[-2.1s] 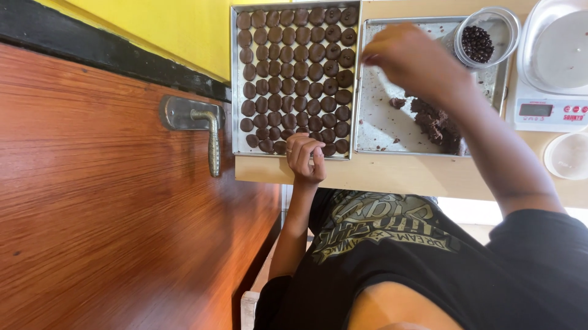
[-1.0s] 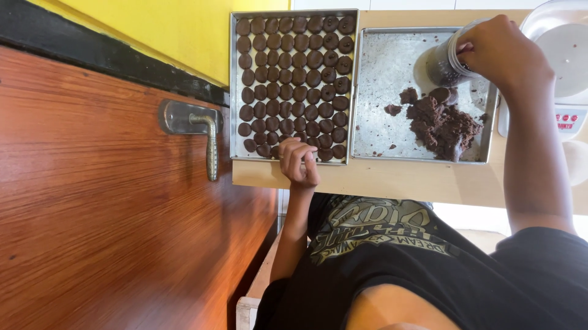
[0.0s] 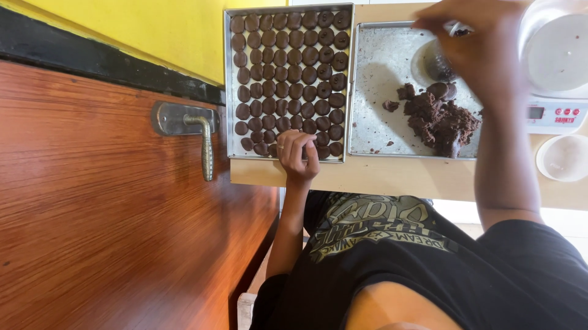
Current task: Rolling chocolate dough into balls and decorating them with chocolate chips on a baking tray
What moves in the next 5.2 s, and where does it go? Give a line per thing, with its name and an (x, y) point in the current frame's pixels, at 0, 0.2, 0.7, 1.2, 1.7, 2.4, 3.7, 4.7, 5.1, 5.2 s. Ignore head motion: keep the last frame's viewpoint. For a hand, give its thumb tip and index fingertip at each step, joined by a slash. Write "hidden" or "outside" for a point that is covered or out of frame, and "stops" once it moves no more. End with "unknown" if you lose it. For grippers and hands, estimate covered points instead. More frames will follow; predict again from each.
pinch of dark chocolate chips: (415, 25) (333, 68) (320, 84) (323, 78) (322, 95) (327, 92) (322, 89) (331, 101) (330, 93) (328, 91)
right hand: (409, 31)/(398, 31) (338, 71)/(332, 66) (334, 89)/(326, 93) (328, 77)/(320, 79) (325, 96)/(320, 93) (336, 91)/(328, 93) (335, 80)/(325, 87) (332, 104)/(336, 103) (335, 91)/(331, 94) (335, 88)/(328, 92)

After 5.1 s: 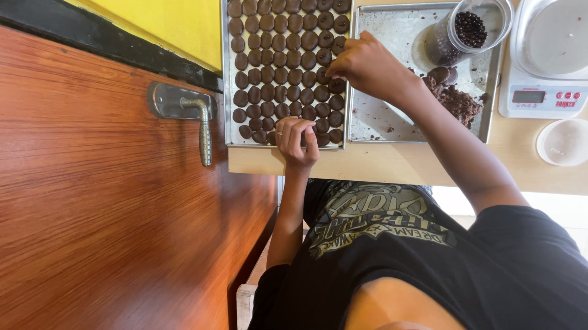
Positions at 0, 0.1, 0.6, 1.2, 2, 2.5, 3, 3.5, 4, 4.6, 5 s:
pinch of dark chocolate chips: (329, 77) (327, 76) (317, 94) hidden hidden hidden hidden hidden hidden hidden hidden
pinch of dark chocolate chips: hidden hidden hidden hidden hidden hidden hidden hidden (403, 45) (318, 95) (319, 92)
left hand: (306, 128)/(312, 125) (307, 128)/(312, 125) (306, 128)/(311, 126) (305, 131)/(310, 129) (304, 135)/(310, 133) (305, 137)/(310, 135) (304, 136)/(310, 133) (304, 136)/(309, 133) (295, 141)/(303, 137) stops
right hand: (334, 75)/(330, 78) (334, 73)/(327, 76) (317, 92)/(323, 94) (374, 69)/(372, 59) (487, 33)/(478, 26) (476, 39)/(452, 28) (477, 37)/(479, 37) (468, 34)/(463, 37) (390, 55)/(388, 52) (326, 95)/(318, 97) (326, 91)/(317, 94)

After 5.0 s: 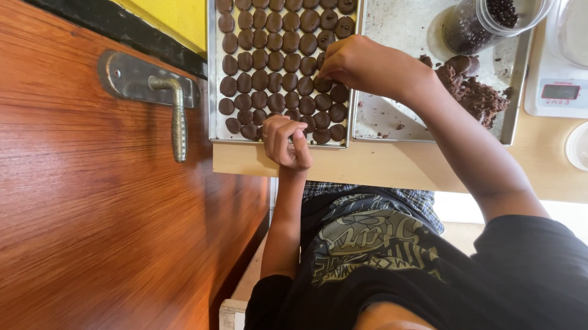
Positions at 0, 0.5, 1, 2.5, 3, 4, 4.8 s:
pinch of dark chocolate chips: (322, 78) (334, 93) (334, 94) (332, 89) (309, 103) (319, 98) (312, 60)
right hand: (330, 78)/(319, 81) (354, 86)/(353, 96) (359, 88)/(352, 100) (358, 81)/(335, 92) (316, 104)/(308, 103) (321, 97)/(324, 96) (321, 56)/(313, 59)

